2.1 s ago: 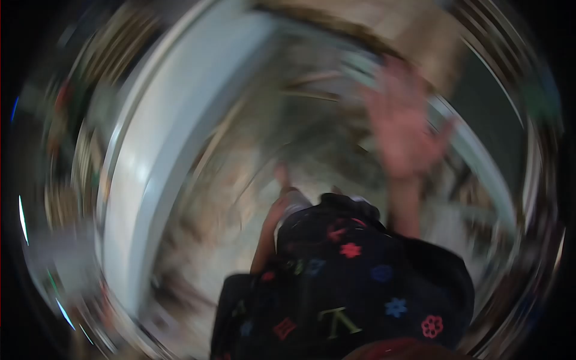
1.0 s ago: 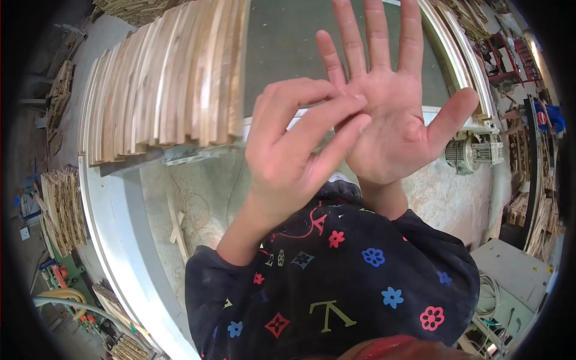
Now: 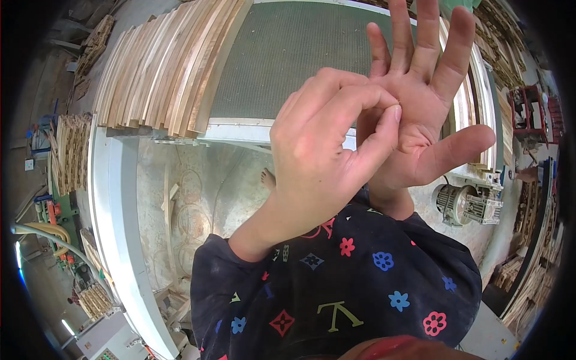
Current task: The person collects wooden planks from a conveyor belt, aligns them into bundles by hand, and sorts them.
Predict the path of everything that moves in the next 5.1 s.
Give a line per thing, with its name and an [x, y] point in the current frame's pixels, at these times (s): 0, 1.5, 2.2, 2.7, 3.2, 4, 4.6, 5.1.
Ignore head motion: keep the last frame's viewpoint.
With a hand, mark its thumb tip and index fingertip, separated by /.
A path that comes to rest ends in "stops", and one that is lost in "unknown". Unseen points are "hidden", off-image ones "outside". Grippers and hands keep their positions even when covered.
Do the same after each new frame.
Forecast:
bundle of white and brown planks: [464, 110] [431, 73] [243, 57] [228, 59] stops
bundle of pale wooden planks: [483, 99] [483, 99] [483, 99] [483, 99] [466, 89] [286, 60] [263, 64] [257, 63]
left hand: [384, 114]/[385, 103] [247, 175]/[251, 177] [192, 71]/[191, 54] [198, 73]/[193, 54] [195, 73]/[193, 53] [194, 73]/[188, 54] unknown

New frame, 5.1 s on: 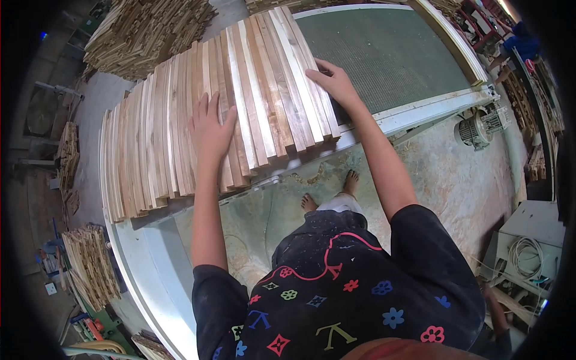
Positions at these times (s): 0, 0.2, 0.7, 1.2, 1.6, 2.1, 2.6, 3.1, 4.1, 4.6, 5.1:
wide row of wooden planks: [180, 126] [180, 126] [180, 126] [180, 126] [180, 126] [180, 126] [180, 126] [180, 126] [190, 139] [221, 137] [194, 113]
bundle of pale wooden planks: [297, 79] [297, 77] [300, 72] [294, 70] [289, 67] [289, 68] [288, 74] [287, 73] [247, 61] hidden hidden
bundle of cream and tan planks: [450, 40] [450, 40] [450, 40] [450, 40] [450, 40] [450, 40] [450, 40] [450, 40] [450, 40] [450, 40] [429, 40]
left hand: [234, 109]/[215, 94] [234, 110]/[215, 95] [227, 117]/[209, 103] [230, 114]/[211, 103] [231, 113]/[211, 101] [230, 116]/[208, 104] [228, 116]/[207, 104] [221, 113]/[198, 106] [104, 197]/[110, 209] [102, 191]/[96, 194] [228, 117]/[213, 109]
right hand: [309, 73]/[312, 62] [311, 68]/[313, 60] [313, 63]/[315, 58] [312, 62]/[312, 59] [310, 63]/[310, 58] [309, 64]/[309, 60] [308, 67]/[306, 60] [308, 70]/[306, 63] [282, 73]/[297, 65] [312, 57]/[314, 58] [442, 45]/[454, 35]

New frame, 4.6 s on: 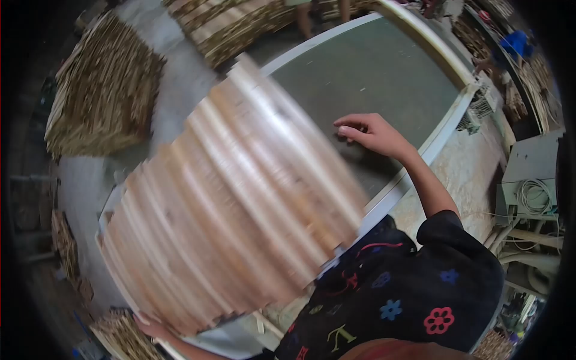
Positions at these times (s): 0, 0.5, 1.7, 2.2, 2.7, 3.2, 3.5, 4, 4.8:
wide row of wooden planks: [229, 207] [203, 229] stops
bundle of cream and tan planks: [428, 40] [422, 40] [372, 98] [365, 105] [367, 106] [373, 108] [373, 110] [419, 169] [454, 180]
left hand: [139, 312]/[133, 314] [279, 234]/[253, 227] [404, 141]/[380, 133] [394, 136]/[360, 132] [396, 135]/[357, 132] [390, 141]/[355, 133] [407, 141]/[364, 130] [429, 206]/[414, 192] [453, 209]/[457, 175]
right hand: [343, 132]/[338, 127] [430, 53]/[436, 35] [398, 111]/[385, 85] [397, 114]/[384, 99] [403, 124]/[388, 102] [403, 117]/[388, 93] [402, 124]/[382, 98] [448, 177]/[435, 162] [506, 208]/[514, 199]

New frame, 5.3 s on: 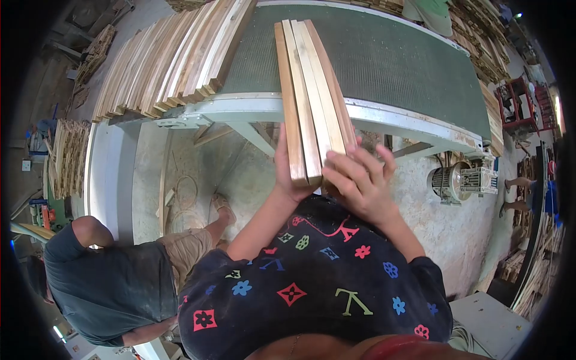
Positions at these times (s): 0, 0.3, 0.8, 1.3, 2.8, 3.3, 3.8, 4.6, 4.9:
bundle of cream and tan planks: [315, 103] [315, 107] [311, 108] [314, 109] [290, 120] [276, 80] [260, 50] [221, 45] [221, 45]
bundle of brown planks: hidden hidden hidden hidden [378, 20] hidden hidden [462, 67] [422, 82]
single white plank: hidden hidden hidden hidden hidden hidden hidden [463, 74] [419, 94]
left hand: [281, 122]/[334, 112] [286, 135]/[335, 129] [285, 135]/[319, 135] [277, 133]/[319, 134] [246, 134]/[267, 143] [212, 135]/[245, 128] [275, 215]/[288, 219] [331, 154]/[331, 161] [371, 124]/[402, 143]
right hand: [332, 180]/[327, 171] [334, 191]/[327, 184] [331, 141]/[338, 125] [328, 148]/[344, 120] [289, 87]/[254, 86] [263, 53]/[233, 55] [265, 34]/[237, 22] [443, 80]/[463, 74] [397, 128]/[430, 107]

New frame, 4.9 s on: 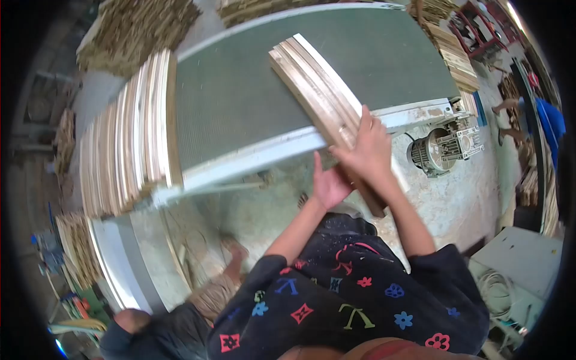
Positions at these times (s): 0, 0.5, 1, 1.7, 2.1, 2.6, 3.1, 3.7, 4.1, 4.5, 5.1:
bundle of brown planks: [328, 117] [282, 188] [281, 180] [285, 182] [285, 182] [285, 184] [286, 179] [283, 181] [284, 174] [257, 169] [171, 118]
single white plank: [351, 99] [315, 166] [313, 159] [314, 161] [317, 163] [314, 163] [315, 165] [359, 131] [318, 152] [272, 130] [181, 106]
left hand: [313, 152]/[355, 153] [274, 192]/[306, 185] [272, 196]/[305, 188] [276, 199]/[304, 191] [278, 199]/[309, 192] [280, 201]/[307, 194] [279, 199]/[311, 195] [272, 203]/[312, 197] [274, 201]/[312, 190] [276, 197]/[313, 190] [295, 288]/[299, 285]
right hand: [339, 148]/[370, 107] [312, 183]/[317, 169] [311, 172]/[314, 161] [307, 177]/[313, 163] [313, 172]/[315, 160] [303, 180]/[313, 161] [310, 179]/[315, 162] [381, 166]/[372, 143] [323, 133]/[304, 131] [268, 182]/[270, 135] [173, 101]/[187, 82]

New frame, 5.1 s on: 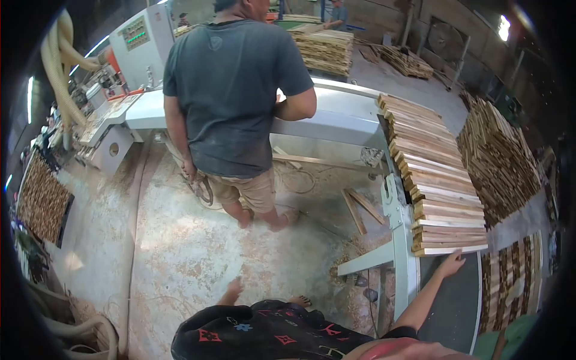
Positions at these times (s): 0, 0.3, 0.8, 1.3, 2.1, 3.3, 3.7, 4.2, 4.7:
bundle of brown planks: [448, 239] [450, 238] [450, 233] [457, 239] [444, 222] stops
single white plank: [453, 250] [454, 249] [454, 248] [459, 249] [447, 238] stops
bundle of mixed tan planks: hidden hidden hidden hidden hidden [459, 337] [437, 323] stops
left hand: [243, 279]/[241, 280] [245, 299]/[240, 304] [351, 267]/[350, 277] [432, 355]/outside [412, 315]/[423, 305] [413, 311]/[409, 332] [394, 297]/[395, 320] [391, 299]/[389, 322] [389, 301]/[383, 327]
right hand: [460, 247]/[465, 256] [458, 250]/[461, 251] [458, 248]/[460, 249] [458, 249]/[460, 250] [416, 323]/[418, 314] [413, 339]/[421, 340] [406, 331]/[407, 331] [408, 325]/[412, 327] [403, 335]/[406, 328]

